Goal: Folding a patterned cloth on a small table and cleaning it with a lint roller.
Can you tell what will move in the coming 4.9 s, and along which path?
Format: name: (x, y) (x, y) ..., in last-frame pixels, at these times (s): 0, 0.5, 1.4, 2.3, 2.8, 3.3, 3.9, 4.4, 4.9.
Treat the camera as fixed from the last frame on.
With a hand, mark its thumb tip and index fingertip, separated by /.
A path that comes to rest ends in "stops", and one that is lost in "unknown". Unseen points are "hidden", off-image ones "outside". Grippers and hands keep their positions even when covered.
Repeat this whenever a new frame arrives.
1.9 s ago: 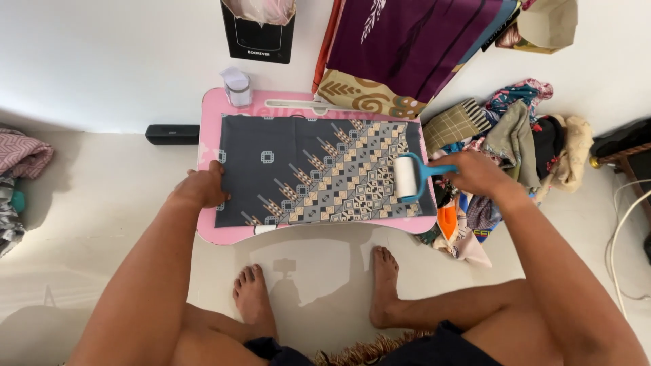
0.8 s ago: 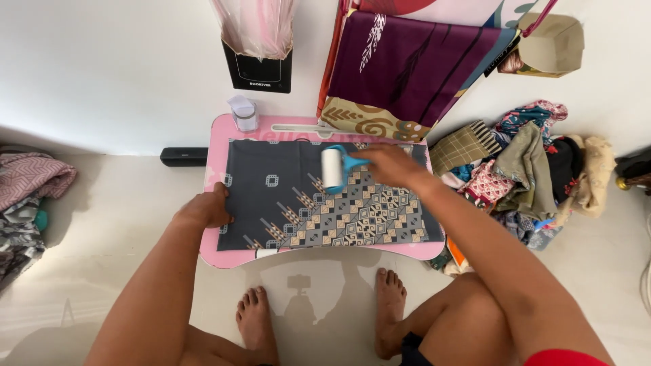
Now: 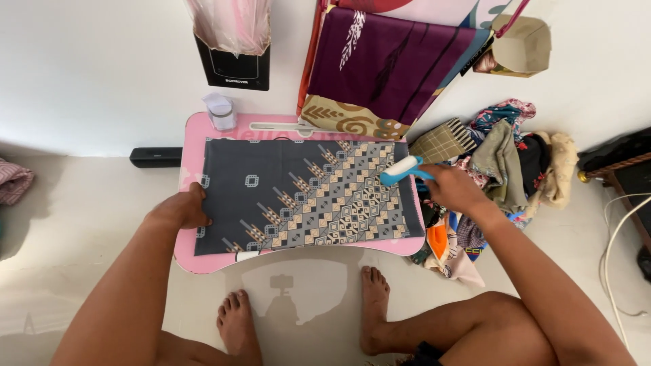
blue-handled lint roller: (404, 173) (382, 142) (314, 149) (249, 159) (230, 152) (212, 162) (388, 156) (300, 171) (351, 186)
left hand: (211, 220)/(199, 199) (210, 220)/(196, 200) (213, 222)/(199, 202) (218, 214)/(204, 197) (217, 215)/(203, 190) (214, 216)/(199, 190) (208, 220)/(200, 198) (205, 214)/(197, 199) (198, 221)/(195, 195)
right hand: (428, 183)/(418, 169) (390, 153)/(394, 144) (319, 165)/(321, 155) (256, 175)/(262, 161) (256, 157)/(251, 143) (240, 158)/(226, 151) (417, 157)/(405, 146) (326, 170)/(314, 161) (382, 184)/(370, 176)

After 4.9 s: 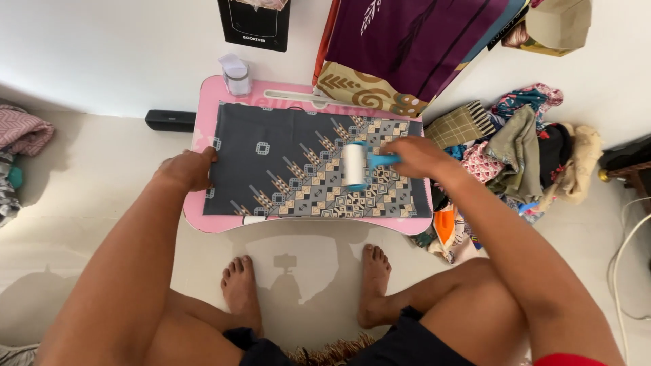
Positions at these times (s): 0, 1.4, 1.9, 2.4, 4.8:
blue-handled lint roller: (366, 164) (430, 198) (287, 186) (335, 191) (400, 139)
left hand: (211, 185)/(210, 159) (327, 300)/(339, 255) (342, 296)/(359, 259) (325, 288)/(335, 256) unknown
right hand: (398, 164)/(386, 155) (460, 201)/(449, 191) (325, 193)/(308, 177) (377, 197)/(359, 182) (406, 161)/(417, 158)

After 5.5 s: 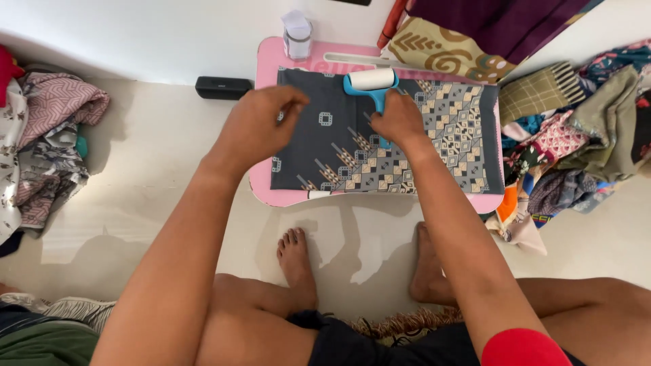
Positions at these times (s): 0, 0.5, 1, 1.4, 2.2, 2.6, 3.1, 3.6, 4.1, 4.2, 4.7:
grey and beige patterned cloth: (384, 137) (384, 137) (384, 137) (384, 137) (411, 136) (407, 145) (417, 141) (442, 144) (423, 129) (420, 133) (429, 135)
blue-handled lint roller: (374, 90) (334, 131) (377, 121) outside outside outside stops
left hand: (295, 113)/(304, 108) (278, 148)/(278, 140) (280, 155)/(273, 147) (265, 156)/(258, 145) (270, 157)/(249, 161) (280, 166)/(261, 168) (288, 149)/(278, 151) (341, 143)/(336, 138) (361, 169)/(361, 163) (362, 172)/(363, 166) (413, 170)/(414, 169)
right hand: (379, 116)/(388, 109) (341, 156)/(344, 143) (408, 132)/(401, 118) outside outside outside (542, 117)/(563, 79) (333, 102)/(335, 100) (323, 139)/(316, 87) (327, 133)/(317, 97) (379, 107)/(382, 83)

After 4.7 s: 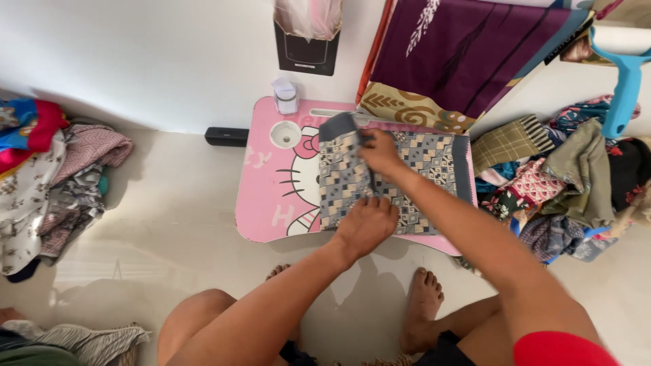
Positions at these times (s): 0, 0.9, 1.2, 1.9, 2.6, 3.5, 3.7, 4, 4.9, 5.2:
grey and beige patterned cloth: (392, 181) (420, 172) (418, 174) (392, 168) (383, 167) (387, 169) (387, 168) (389, 170) (393, 171) (394, 173)
left hand: (383, 213)/(384, 212) (473, 211)/(470, 217) (456, 219)/(459, 219) (328, 197)/(344, 176) (406, 222)/(394, 214) (410, 230)/(403, 228) (407, 231)/(401, 229) (414, 236)/(404, 230) (419, 223)/(414, 223) (420, 224)/(417, 223)
right hand: (356, 154)/(359, 133) (436, 149)/(432, 128) (454, 160)/(453, 142) (431, 168)/(428, 154) (428, 160)/(429, 148) (440, 160)/(437, 155) (442, 163)/(438, 159) (455, 152)/(452, 149) (446, 149)/(449, 147) (449, 153)/(452, 151)

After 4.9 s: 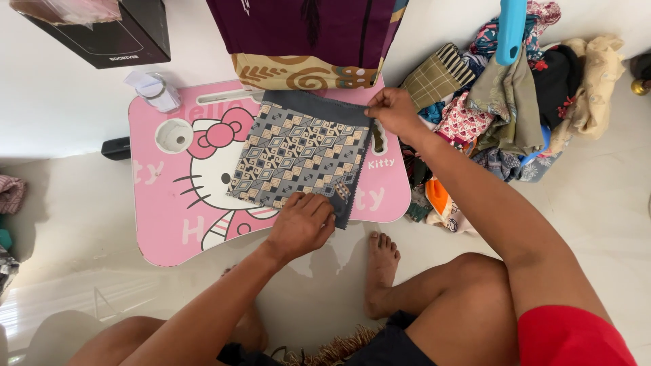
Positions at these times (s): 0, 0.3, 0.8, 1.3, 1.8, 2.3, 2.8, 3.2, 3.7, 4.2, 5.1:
grey and beige patterned cloth: (302, 156) (304, 158) (303, 157) (297, 160) (282, 173) (259, 180) (244, 178) (251, 184) (248, 191) stops
blue-handled lint roller: (512, 25) (512, 25) (512, 25) (512, 25) (512, 25) (512, 25) (512, 25) (512, 25) (512, 25) outside (195, 248)
left hand: (335, 211)/(329, 213) (334, 214)/(330, 213) (333, 229)/(331, 218) (253, 194)/(240, 164) (276, 235)/(269, 212) (280, 233)/(270, 198) (290, 222)/(255, 198) (282, 233)/(251, 205) (255, 234)/(222, 207) (246, 227)/(233, 214) (248, 269)/(248, 226)
right hand: (366, 111)/(370, 107) (372, 115)/(374, 111) (371, 114)/(372, 105) (306, 246)/(296, 201) (328, 211)/(329, 191) (312, 191)/(306, 158) (278, 188)/(279, 162) (310, 194)/(324, 167) (422, 139)/(439, 128) (489, 26)/(499, 22) (265, 244)/(260, 219)

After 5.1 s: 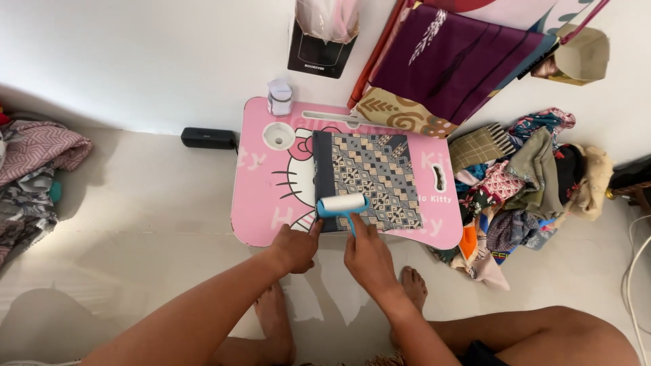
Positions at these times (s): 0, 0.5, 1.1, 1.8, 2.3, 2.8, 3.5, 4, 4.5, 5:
blue-handled lint roller: (345, 210) (328, 150) (365, 170) (388, 196) (383, 157) (432, 225) (405, 147) (419, 207) (409, 169) (408, 199)
left hand: (309, 262)/(315, 224) (316, 251)/(316, 231) (330, 258)/(336, 230) (347, 260)/(355, 231) (341, 227)/(335, 212) (336, 228)/(339, 204) (358, 258)/(372, 229) (355, 257)/(370, 229) (341, 257)/(355, 227) (337, 254)/(347, 226)
right hand: (353, 234)/(351, 213) (341, 166)/(342, 150) (370, 191)/(371, 175) (388, 220)/(390, 202) (402, 175)/(390, 155) (442, 248)/(432, 226) (408, 170)/(409, 155) (420, 240)/(422, 219) (409, 195)/(412, 179) (413, 228)/(416, 206)

